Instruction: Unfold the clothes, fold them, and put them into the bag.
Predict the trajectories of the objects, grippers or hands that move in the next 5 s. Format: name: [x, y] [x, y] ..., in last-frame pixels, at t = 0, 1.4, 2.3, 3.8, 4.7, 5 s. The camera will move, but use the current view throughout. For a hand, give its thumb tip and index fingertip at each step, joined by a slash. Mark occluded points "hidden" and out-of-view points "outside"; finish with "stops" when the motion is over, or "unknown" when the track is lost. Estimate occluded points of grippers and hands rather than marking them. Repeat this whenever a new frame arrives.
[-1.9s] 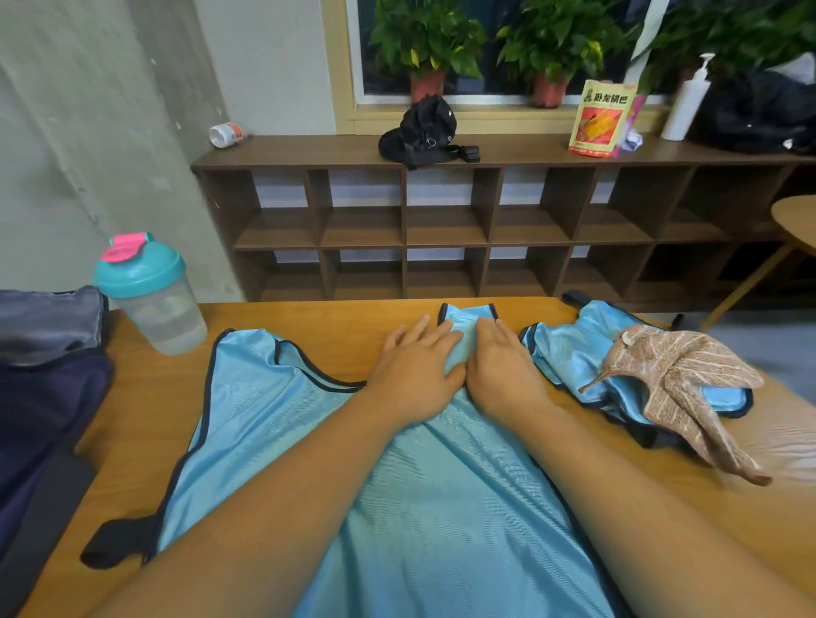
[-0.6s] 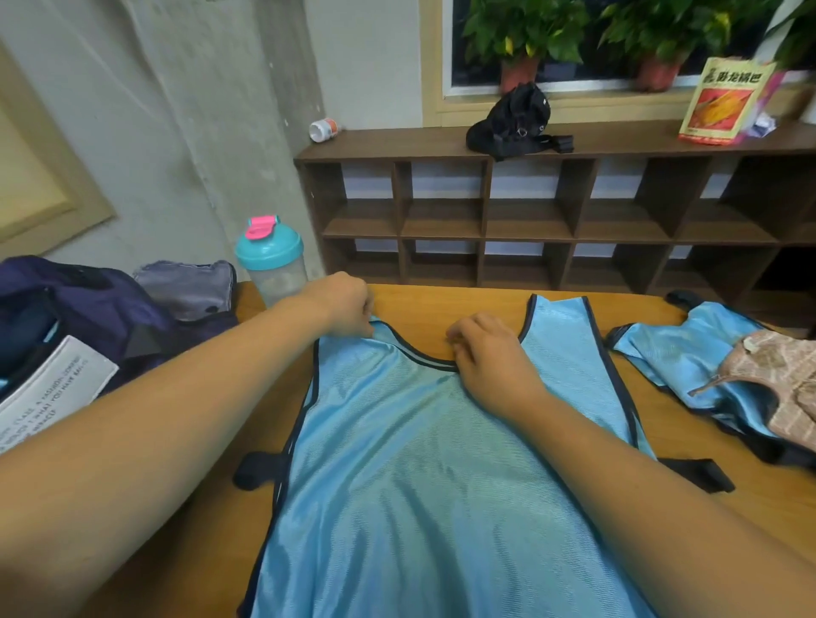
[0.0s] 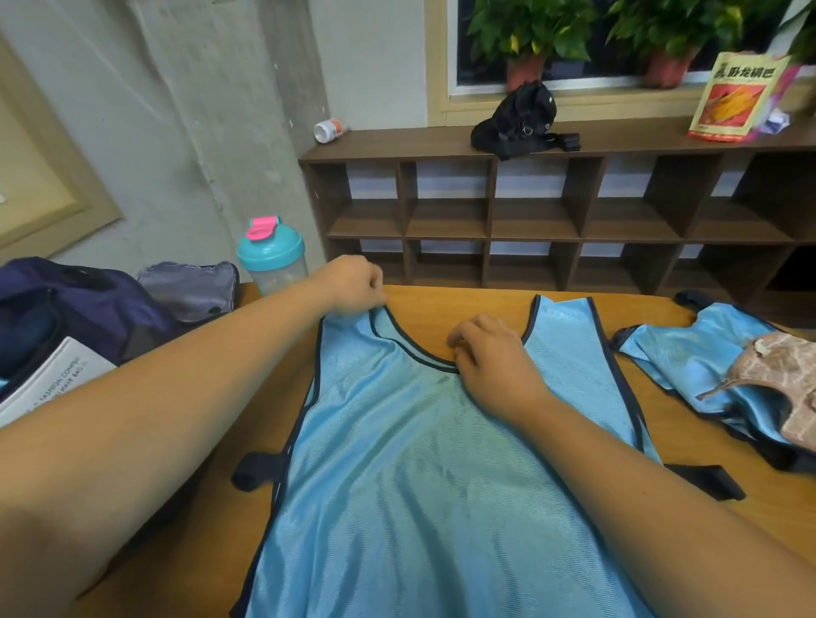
light blue sports vest with black trim: [440, 497] [441, 508] [467, 488] [463, 533] [460, 601] outside
left hand: [381, 296]/[370, 300] [376, 295]/[383, 282] [412, 325]/[389, 298] [383, 591]/[393, 496] outside outside
right hand: [462, 345]/[452, 342] [473, 328]/[468, 326] [523, 326]/[537, 301] outside/[600, 517] outside outside

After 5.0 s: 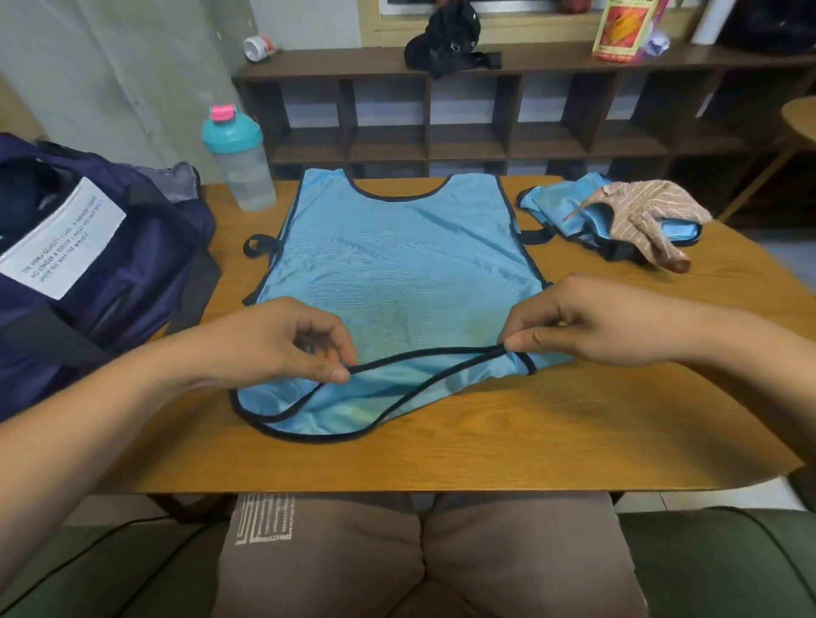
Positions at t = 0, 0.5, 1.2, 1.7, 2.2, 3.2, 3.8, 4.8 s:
left hand: [351, 381]/[354, 367] [333, 246]/[339, 244] [465, 359]/[464, 352] [517, 408]/[517, 399] [514, 410]/[517, 403] [524, 454]/[550, 432] [382, 324]/[386, 304] [325, 346]/[318, 325]
right hand: [511, 346]/[504, 355] [482, 234]/[477, 239] [547, 320]/[553, 316] [560, 427]/[541, 409] [573, 432]/[567, 425] [571, 411]/[573, 402] [516, 286]/[516, 274] [511, 349]/[496, 291]

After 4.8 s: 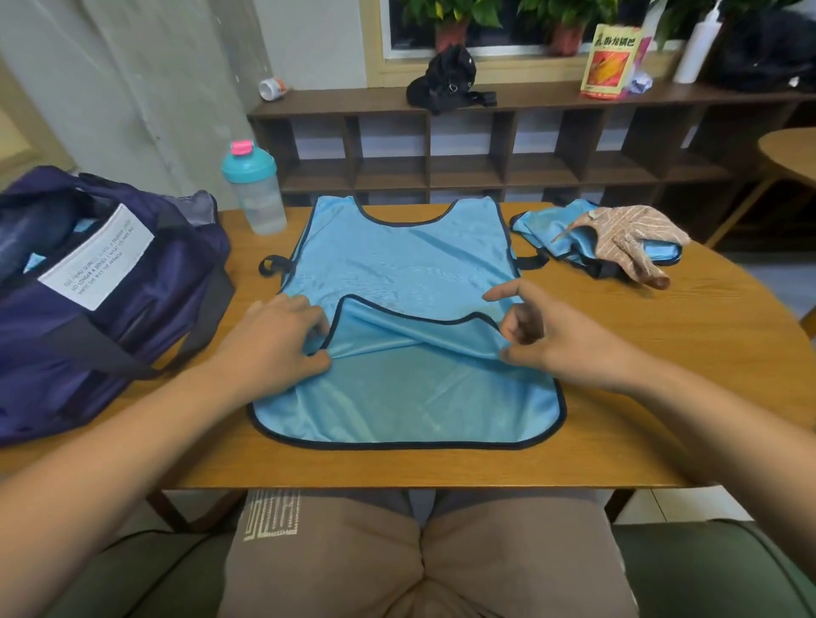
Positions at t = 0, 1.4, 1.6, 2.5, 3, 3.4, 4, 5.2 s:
light blue sports vest with black trim: [405, 319] [406, 320] [404, 319] [412, 322] [409, 319] [406, 318] [408, 316] [415, 353]
left hand: [330, 355]/[325, 336] [326, 370]/[333, 355] [361, 354]/[369, 320] [360, 282]/[357, 279] [342, 199]/[347, 199] [334, 200]/[333, 194] [339, 205]/[340, 188] [311, 257]/[318, 258]
right hand: [502, 356]/[488, 303] [516, 386]/[499, 358] [441, 371]/[444, 324] [496, 273]/[496, 267] [474, 182]/[472, 182] [466, 194]/[463, 185] [476, 187]/[472, 185] [532, 263]/[514, 255]

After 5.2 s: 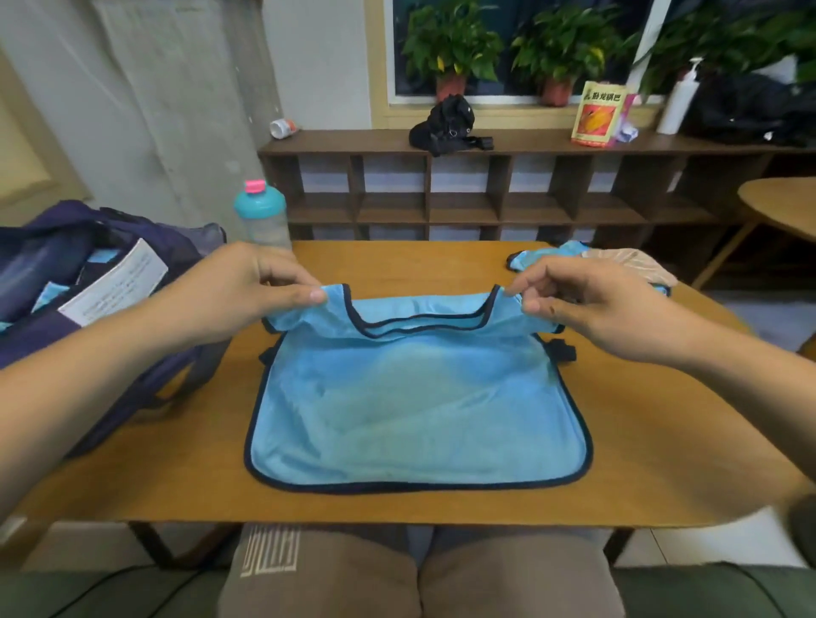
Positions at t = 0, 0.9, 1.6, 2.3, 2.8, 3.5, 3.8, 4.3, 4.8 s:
light blue sports vest with black trim: [418, 389] [416, 399] [413, 395] [414, 392] [407, 399] [416, 371] [419, 363] [409, 364] [414, 358]
left hand: [322, 294]/[328, 295] [296, 476]/[304, 467] [325, 342]/[336, 323] [360, 352]/[341, 323] [388, 304]/[379, 295] [473, 314]/[476, 301] [423, 388]/[429, 378] [350, 476]/[352, 462] [324, 455]/[334, 441]
right hand: [530, 305]/[513, 298] [547, 459]/[537, 455] [485, 357]/[480, 334] [478, 348]/[500, 322] [500, 392]/[517, 396] [469, 422]/[478, 424] [471, 470]/[476, 447] [496, 469]/[492, 458] [504, 449]/[496, 433]

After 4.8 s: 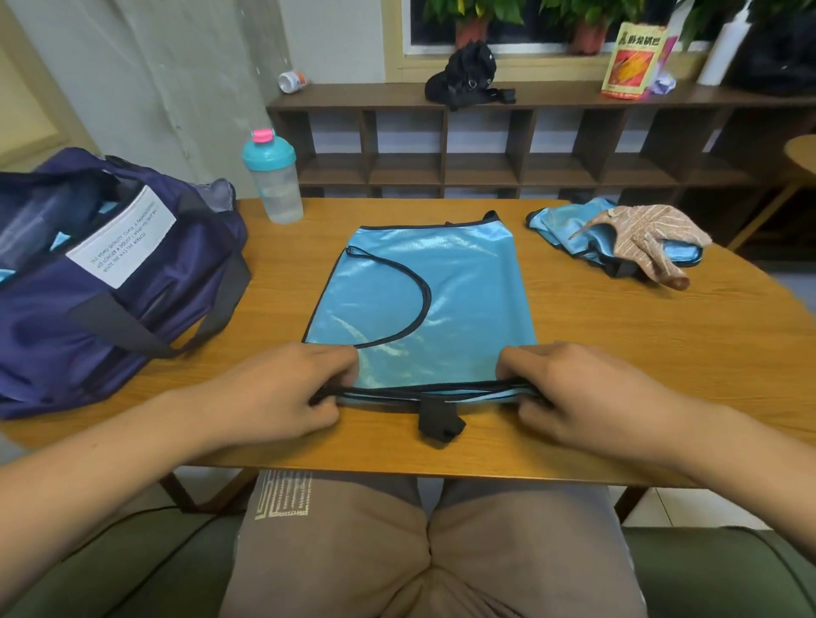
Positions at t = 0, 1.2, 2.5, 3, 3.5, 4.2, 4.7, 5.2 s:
light blue sports vest with black trim: [427, 312] [432, 280] [428, 288] [427, 286] [422, 289] [401, 281] [407, 272] [448, 282]
left hand: [335, 406]/[344, 392] [369, 222]/[373, 224] [430, 277]/[434, 262] [395, 267]/[400, 256] [360, 259]/[334, 266] [342, 246]/[322, 226] [347, 223]/[346, 214] [457, 218]/[461, 210]
right hand: [519, 405]/[510, 388] [502, 220]/[503, 217] [448, 257]/[436, 232] [455, 259]/[442, 233] [470, 263]/[458, 241] [476, 264]/[469, 228] [477, 264]/[475, 223] [503, 255]/[486, 216]

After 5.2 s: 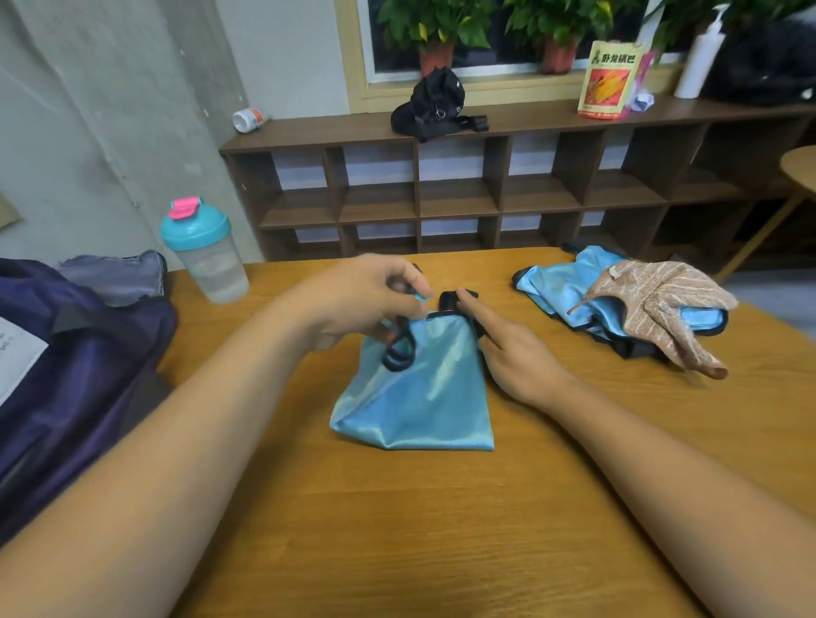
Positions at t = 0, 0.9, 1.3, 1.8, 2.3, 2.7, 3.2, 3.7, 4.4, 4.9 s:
light blue sports vest with black trim: [421, 386] [433, 391] [421, 375] [421, 374] [417, 366] [420, 364] [413, 379] [410, 378] [284, 368] outside
left hand: [425, 312]/[429, 300] [449, 366]/[461, 343] [411, 446]/[403, 428] [388, 436]/[392, 423] [391, 391]/[377, 358] [369, 349]/[359, 372] [372, 346]/[351, 354] [372, 346]/[355, 359] [243, 288]/[231, 287] outside
right hand: [489, 338]/[463, 289] [456, 324]/[438, 296] [442, 394]/[433, 373] [440, 461]/[441, 406] [462, 364]/[484, 379] [452, 362]/[471, 358] [454, 347]/[470, 351] [453, 358]/[470, 316] [300, 353]/[287, 335] outside

